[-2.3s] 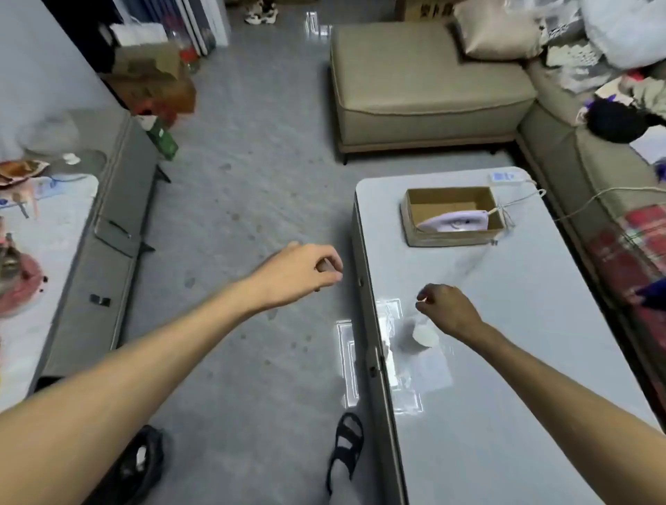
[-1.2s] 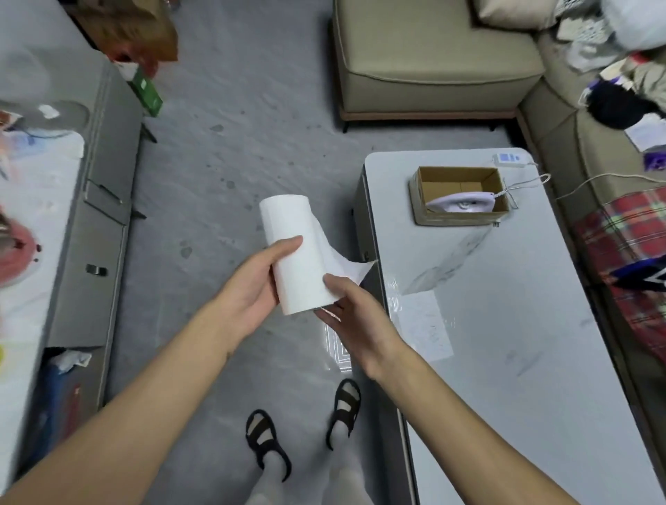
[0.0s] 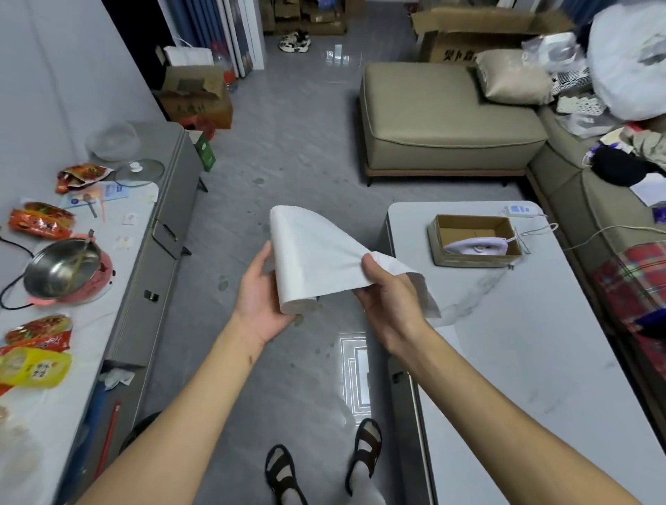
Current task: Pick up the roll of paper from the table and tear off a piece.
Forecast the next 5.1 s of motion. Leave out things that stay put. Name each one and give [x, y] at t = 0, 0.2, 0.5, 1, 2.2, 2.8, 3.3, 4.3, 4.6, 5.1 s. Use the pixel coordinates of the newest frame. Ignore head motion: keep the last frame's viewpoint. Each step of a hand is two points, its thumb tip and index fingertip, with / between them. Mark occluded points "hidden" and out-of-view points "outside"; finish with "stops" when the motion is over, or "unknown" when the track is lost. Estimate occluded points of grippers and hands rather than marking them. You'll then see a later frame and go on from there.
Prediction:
white paper roll: [292, 260] [291, 265] [307, 266] [297, 270] [294, 266] [301, 267] [307, 276] [398, 274] [456, 288] [452, 315]
white sheet of paper: hidden hidden hidden hidden hidden hidden [366, 279] [490, 344] [497, 352] [462, 377]
left hand: [286, 245]/[314, 250] [292, 248]/[311, 248] [313, 246]/[327, 253] [304, 253]/[316, 251] [301, 250]/[314, 248] [312, 248]/[324, 249] [333, 264]/[332, 258] [406, 272]/[397, 258] [463, 299]/[456, 285] [453, 325]/[451, 309]
right hand: [365, 258]/[355, 254] [388, 260]/[380, 253] [363, 279]/[353, 277] [395, 260]/[383, 250] [391, 261]/[375, 251] [388, 259]/[374, 250] [388, 246]/[358, 237] [521, 283]/[519, 299] [551, 339]/[553, 361] [492, 366]/[492, 380]

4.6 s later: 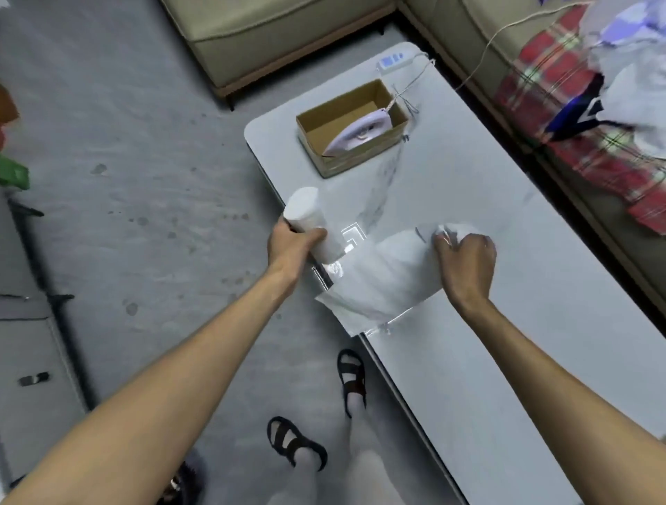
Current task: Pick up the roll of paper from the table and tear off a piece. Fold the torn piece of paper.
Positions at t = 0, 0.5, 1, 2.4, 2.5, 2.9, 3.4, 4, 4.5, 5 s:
white paper roll: [313, 224] [354, 234] [350, 241] stops
white sheet of paper: [390, 276] [388, 295] [377, 277] outside outside outside outside outside outside outside
left hand: [328, 233]/[316, 217] [360, 244]/[352, 227] [357, 285]/[346, 254] outside outside outside outside outside outside unknown
right hand: [442, 231]/[451, 258] [413, 267]/[417, 282] [372, 257]/[373, 266] outside outside outside outside outside outside outside

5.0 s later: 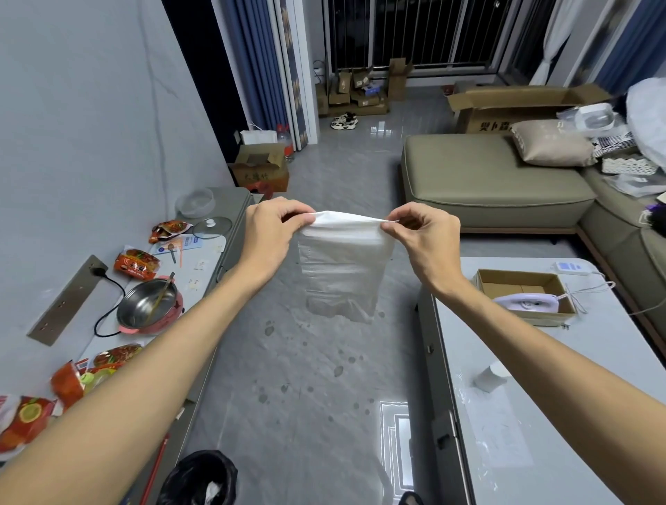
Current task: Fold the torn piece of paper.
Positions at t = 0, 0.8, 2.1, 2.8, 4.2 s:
white sheet of paper: [344, 263] [360, 266] [355, 297] [357, 264] [347, 288]
left hand: [312, 212]/[315, 211] [319, 232]/[328, 241] [322, 279]/[327, 266] [301, 261]/[321, 255] [320, 277]/[320, 271]
right hand: [384, 224]/[389, 223] [376, 222]/[368, 229] [381, 282]/[372, 280] [419, 253]/[382, 256] [361, 280]/[354, 271]

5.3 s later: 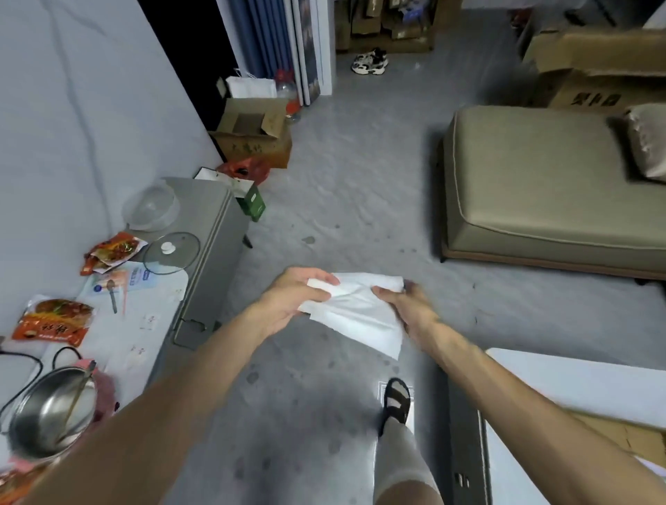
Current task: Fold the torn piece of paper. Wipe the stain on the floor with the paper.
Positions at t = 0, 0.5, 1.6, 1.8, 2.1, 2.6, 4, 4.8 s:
white sheet of paper: [357, 309] [355, 170] [389, 204] [376, 230] [378, 233] [359, 236] [368, 253] [345, 241]
left hand: [330, 296]/[337, 281] [346, 160]/[348, 160] [350, 240]/[346, 234] [350, 240]/[344, 234] [348, 238]/[344, 234] [347, 240]/[345, 239] [348, 243]/[346, 245] [317, 232]/[317, 231]
right hand: [368, 286]/[382, 280] [367, 179]/[361, 157] [386, 215]/[384, 210] [372, 231]/[377, 227] [377, 228]/[380, 226] [353, 233]/[351, 230] [370, 251]/[366, 247] [344, 236]/[342, 234]

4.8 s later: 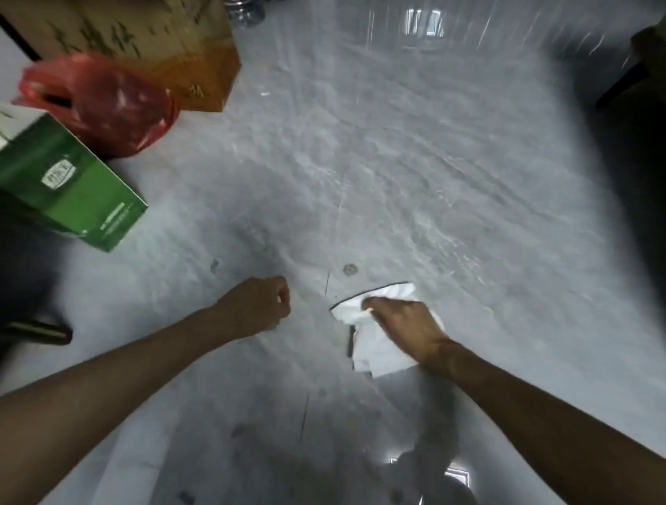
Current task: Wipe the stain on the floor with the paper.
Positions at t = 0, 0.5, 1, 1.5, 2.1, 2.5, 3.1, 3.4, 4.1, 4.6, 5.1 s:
white sheet of paper: [385, 329] [258, 345] [302, 286] [262, 239] [233, 245] [176, 278] [139, 337] [174, 267] [248, 296] [262, 243] [261, 242]
left hand: [287, 305]/[285, 304] [202, 325]/[190, 323] [184, 317]/[173, 317] [139, 359]/[136, 357] [117, 378]/[106, 372] [100, 395]/[87, 389] [110, 381]/[100, 370] [107, 381]/[96, 369] [198, 341]/[181, 323] [238, 316]/[186, 297] [233, 316]/[185, 298]
right hand: [381, 310]/[372, 302] [257, 335]/[242, 324] [303, 270]/[302, 259] [253, 234]/[251, 226] [216, 242]/[216, 236] [166, 271]/[165, 263] [136, 341]/[124, 338] [169, 250]/[159, 239] [246, 304]/[240, 292] [258, 227]/[253, 226] [262, 228]/[257, 227]

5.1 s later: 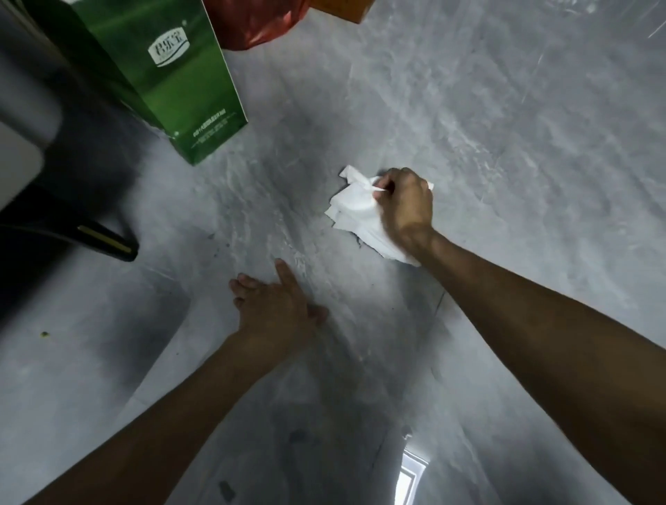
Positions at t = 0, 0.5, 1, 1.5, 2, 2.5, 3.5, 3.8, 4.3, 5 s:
white sheet of paper: [375, 214] [422, 221] [229, 308] [233, 298] [243, 313] [234, 316] [314, 233] [338, 262] [356, 330] [514, 310]
left hand: [324, 299]/[272, 256] [260, 307]/[241, 269] [179, 344]/[172, 327] [190, 345]/[169, 301] [180, 332]/[165, 312] [186, 334]/[167, 315] [267, 324]/[250, 300] [271, 319]/[253, 296] [280, 318]/[257, 285] [279, 323]/[263, 299]
right hand: [383, 199]/[376, 195] [429, 204]/[426, 193] [221, 300]/[211, 295] [238, 298]/[227, 296] [242, 307]/[233, 309] [227, 292]/[213, 291] [315, 224]/[308, 222] [327, 234]/[317, 234] [345, 322]/[337, 326] [518, 297]/[515, 283]

